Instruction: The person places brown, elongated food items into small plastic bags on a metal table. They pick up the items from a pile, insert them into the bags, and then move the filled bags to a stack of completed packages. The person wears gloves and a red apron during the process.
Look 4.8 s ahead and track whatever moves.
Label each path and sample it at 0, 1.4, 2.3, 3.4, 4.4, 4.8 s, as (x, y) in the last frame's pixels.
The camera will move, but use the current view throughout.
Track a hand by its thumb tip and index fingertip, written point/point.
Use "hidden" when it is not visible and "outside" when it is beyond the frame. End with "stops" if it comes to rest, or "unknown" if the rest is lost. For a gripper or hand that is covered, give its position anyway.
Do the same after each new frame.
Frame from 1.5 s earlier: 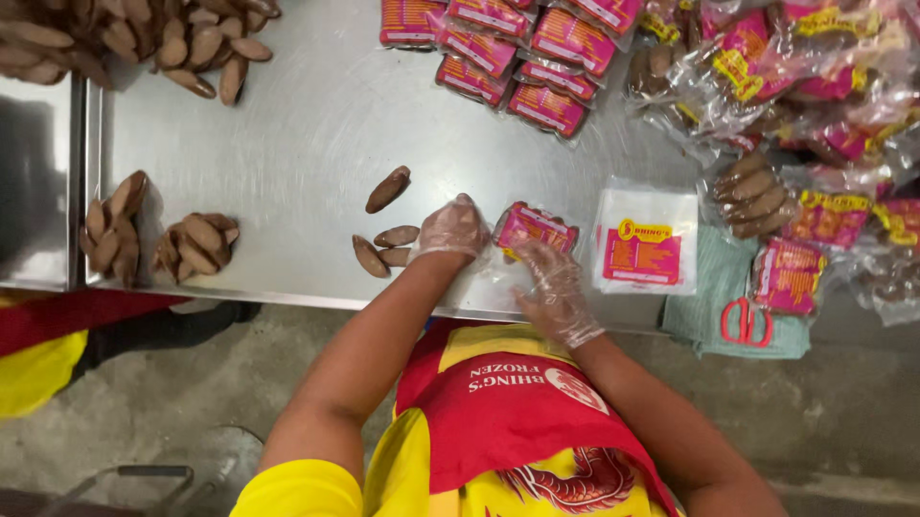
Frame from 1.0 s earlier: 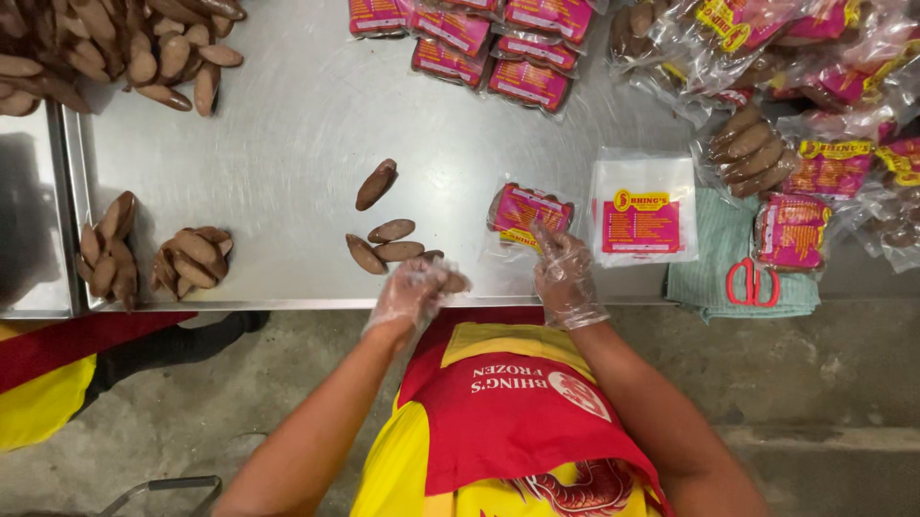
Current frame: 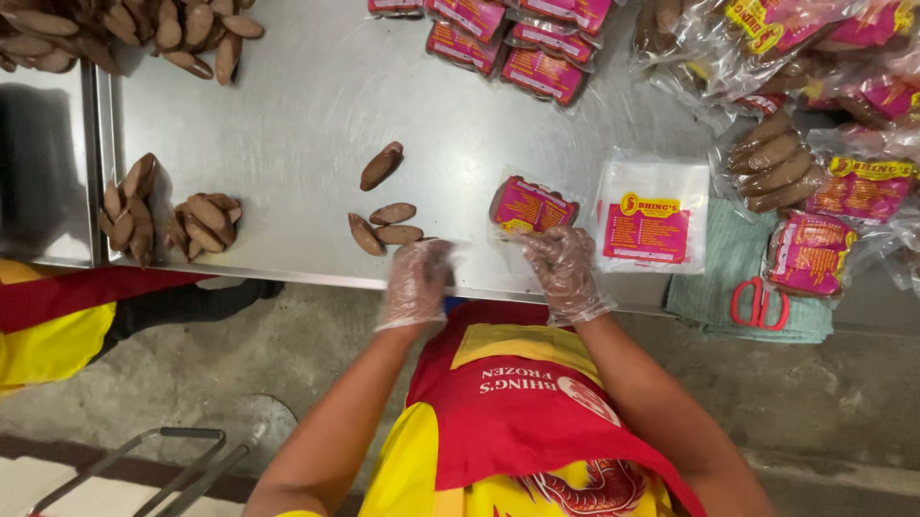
pink-labeled plastic bag of sausage slices: (533, 211) (527, 216) (511, 223) (519, 217) stops
brown sausage slice: (381, 165) (381, 165) (381, 165) (372, 165) (496, 268) hidden
left hand: (443, 262)/(448, 244) (492, 238)/(484, 238) (372, 212)/(367, 201) (382, 233)/(368, 179) (496, 285)/(502, 260) (503, 250)/(511, 250)
right hand: (521, 258)/(519, 236) (509, 258)/(496, 238) (518, 263)/(527, 217) (525, 261)/(524, 233) (510, 264)/(507, 240) (519, 259)/(516, 247)

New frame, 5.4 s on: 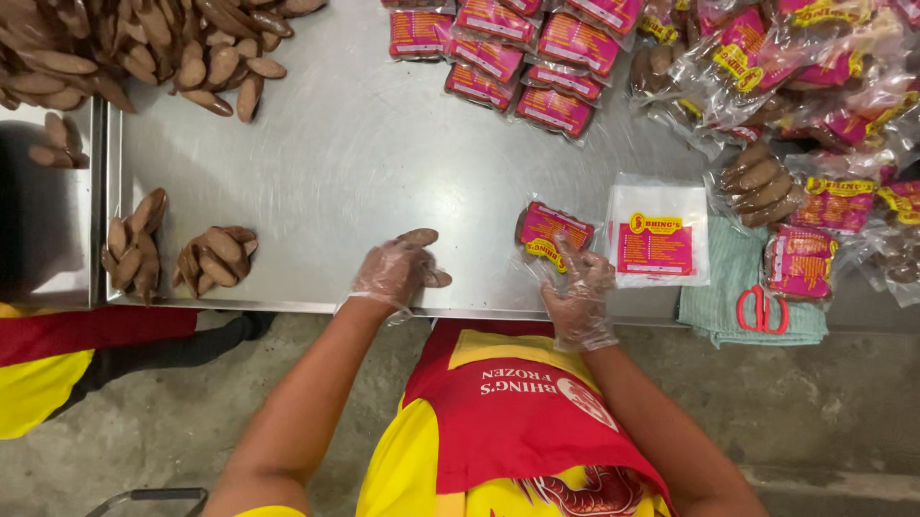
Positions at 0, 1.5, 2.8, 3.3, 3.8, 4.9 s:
pink-labeled plastic bag of sausage slices: (553, 238) (571, 240) (560, 250) (574, 250) stops
brown sausage slice: (415, 240) (415, 240) (415, 240) (415, 240) (447, 270) hidden
left hand: (434, 264)/(439, 256) (533, 263)/(546, 270) (550, 294)/(550, 287) (479, 278)/(487, 273) (441, 284)/(454, 263) (529, 274)/(532, 236)
right hand: (546, 283)/(559, 241) (549, 282)/(531, 259) (567, 299)/(560, 277) (567, 301)/(580, 263) (566, 287)/(566, 254) (578, 300)/(578, 258)

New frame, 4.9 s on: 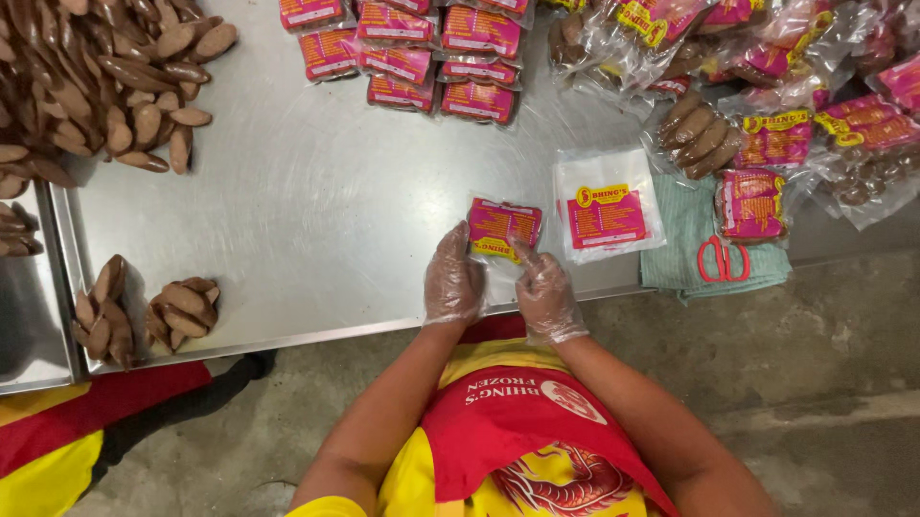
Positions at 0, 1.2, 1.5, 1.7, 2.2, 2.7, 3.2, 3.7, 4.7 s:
pink-labeled plastic bag of sausage slices: (505, 231) (516, 225) (532, 231) (533, 248) (507, 220) (478, 219) (503, 212) (508, 208) (381, 64)
left hand: (471, 261)/(461, 224) (496, 236)/(496, 234) (465, 237)/(455, 171) (509, 223)/(521, 206) (454, 175)/(486, 189) (445, 226)/(444, 227) (465, 223)/(455, 207) (482, 202)/(479, 191) (348, 118)/(330, 116)
right hand: (525, 279)/(512, 238) (528, 211)/(511, 199) (541, 211)/(515, 204) (531, 222)/(490, 242) (498, 200)/(502, 196) (484, 230)/(485, 226) (496, 203)/(486, 180) (500, 225)/(502, 194) (582, 205)/(571, 141)

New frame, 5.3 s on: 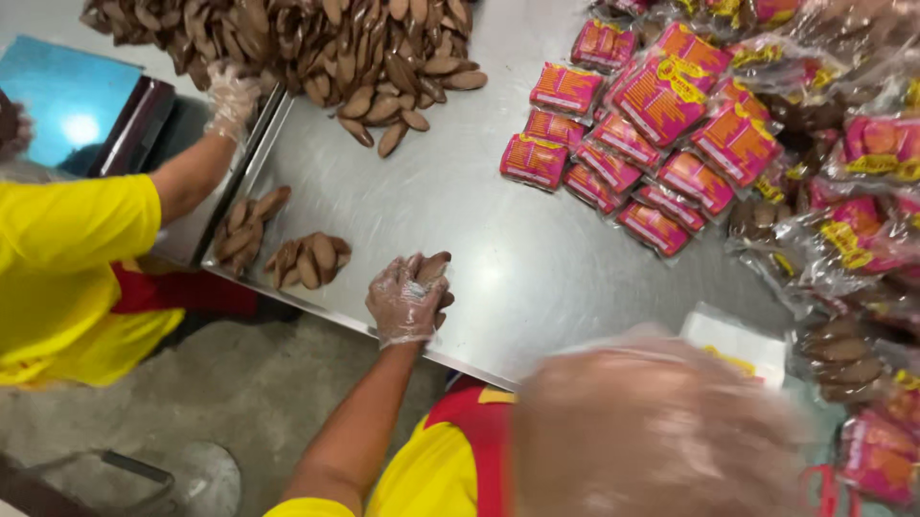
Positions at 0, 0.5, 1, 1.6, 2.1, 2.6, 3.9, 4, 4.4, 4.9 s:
pink-labeled plastic bag: (733, 356) (733, 356) (733, 356) (803, 383) (822, 400) (831, 378) (573, 292) (583, 305) (583, 314) (620, 265)
small bunch of sausage slices: (425, 283) (492, 296) (536, 301) (540, 315) stops
left hand: (445, 281)/(416, 252) (509, 305)/(500, 269) (542, 332)/(577, 296) (637, 355)/(643, 339) (723, 400)/(732, 392) (730, 358)/(722, 361) (544, 301)/(539, 273) (543, 296)/(542, 281) (567, 303)/(576, 287) (588, 310)/(578, 280)
right hand: (628, 359)/(632, 318) (650, 351)/(656, 306) (767, 397)/(783, 354) (745, 415)/(749, 413) (750, 442)/(763, 430) (738, 432)/(766, 413) (585, 304)/(582, 303) (586, 307)/(593, 314) (576, 318)/(578, 311) (603, 304)/(606, 283)

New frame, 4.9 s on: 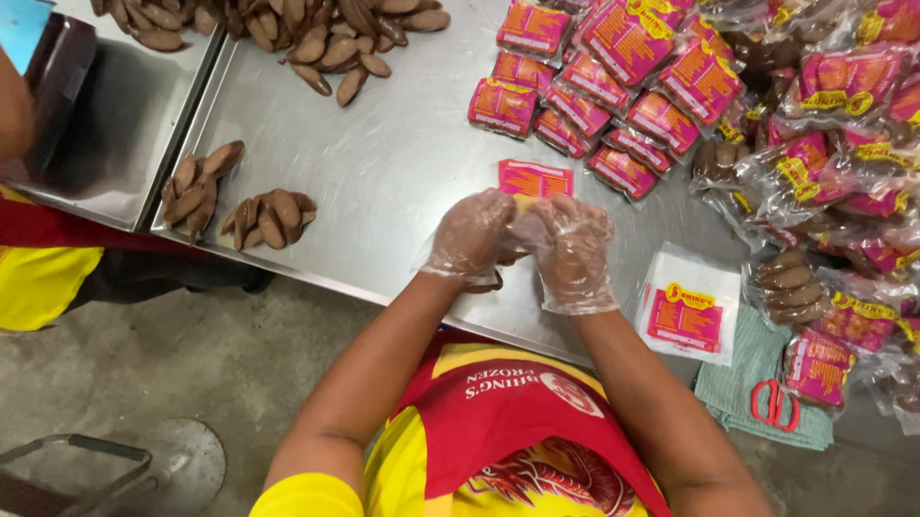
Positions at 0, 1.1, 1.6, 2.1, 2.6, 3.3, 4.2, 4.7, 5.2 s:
pink-labeled plastic bag: (535, 194) (593, 271) (595, 272) (590, 272) (563, 261) (531, 238) (522, 245) (528, 245) (550, 236)
brown sausage slice: (477, 238) (477, 238) (477, 238) (459, 243) (517, 304) hidden hidden hidden hidden
brown sausage slice: hidden (454, 258) (454, 258) (454, 258) (454, 258) (454, 258) (440, 261) (495, 280) (486, 287)
left hand: (521, 244)/(509, 211) (549, 328)/(547, 318) (558, 289)/(557, 291) (465, 253)/(451, 234) (503, 310)/(508, 319) (449, 271)/(451, 269) (424, 281)/(431, 226) (502, 287)/(505, 264) (497, 294)/(490, 277)
right hand: (537, 235)/(538, 212) (570, 297)/(566, 264) (568, 299)/(555, 285) (577, 298)/(579, 269) (554, 286)/(547, 261) (523, 272)/(511, 254) (522, 280)/(519, 241) (529, 284)/(530, 238) (536, 286)/(545, 241)

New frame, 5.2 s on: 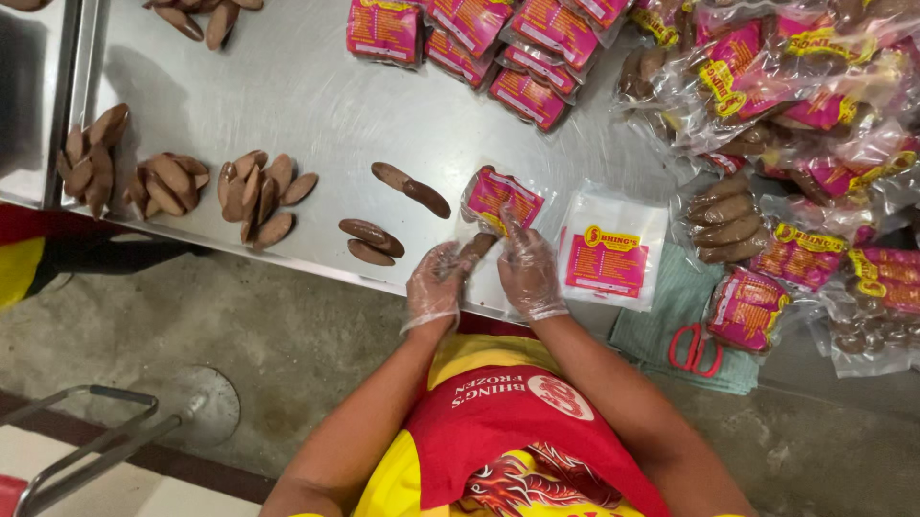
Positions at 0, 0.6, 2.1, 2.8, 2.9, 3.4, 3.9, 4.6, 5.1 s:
pink-labeled plastic bag: (503, 203) (516, 213) (479, 217) (481, 219) (484, 214) (519, 223) stops
brown sausage slice: (391, 177) (391, 177) (451, 260) hidden hidden hidden hidden hidden hidden
left hand: (465, 269)/(456, 250) (499, 252)/(500, 245) (424, 274)/(438, 254) (459, 251)/(457, 247) (463, 257)/(458, 254) (379, 156)/(391, 116) (403, 84)/(396, 17) (412, 230)/(437, 192) (413, 218)/(411, 202)
right hand: (506, 254)/(506, 205) (510, 273)/(496, 248) (493, 250)/(487, 243) (425, 246)/(409, 226) (431, 235)/(414, 216) (433, 221)/(449, 170) (379, 212)/(361, 192) (432, 205)/(439, 183) (420, 213)/(418, 202)

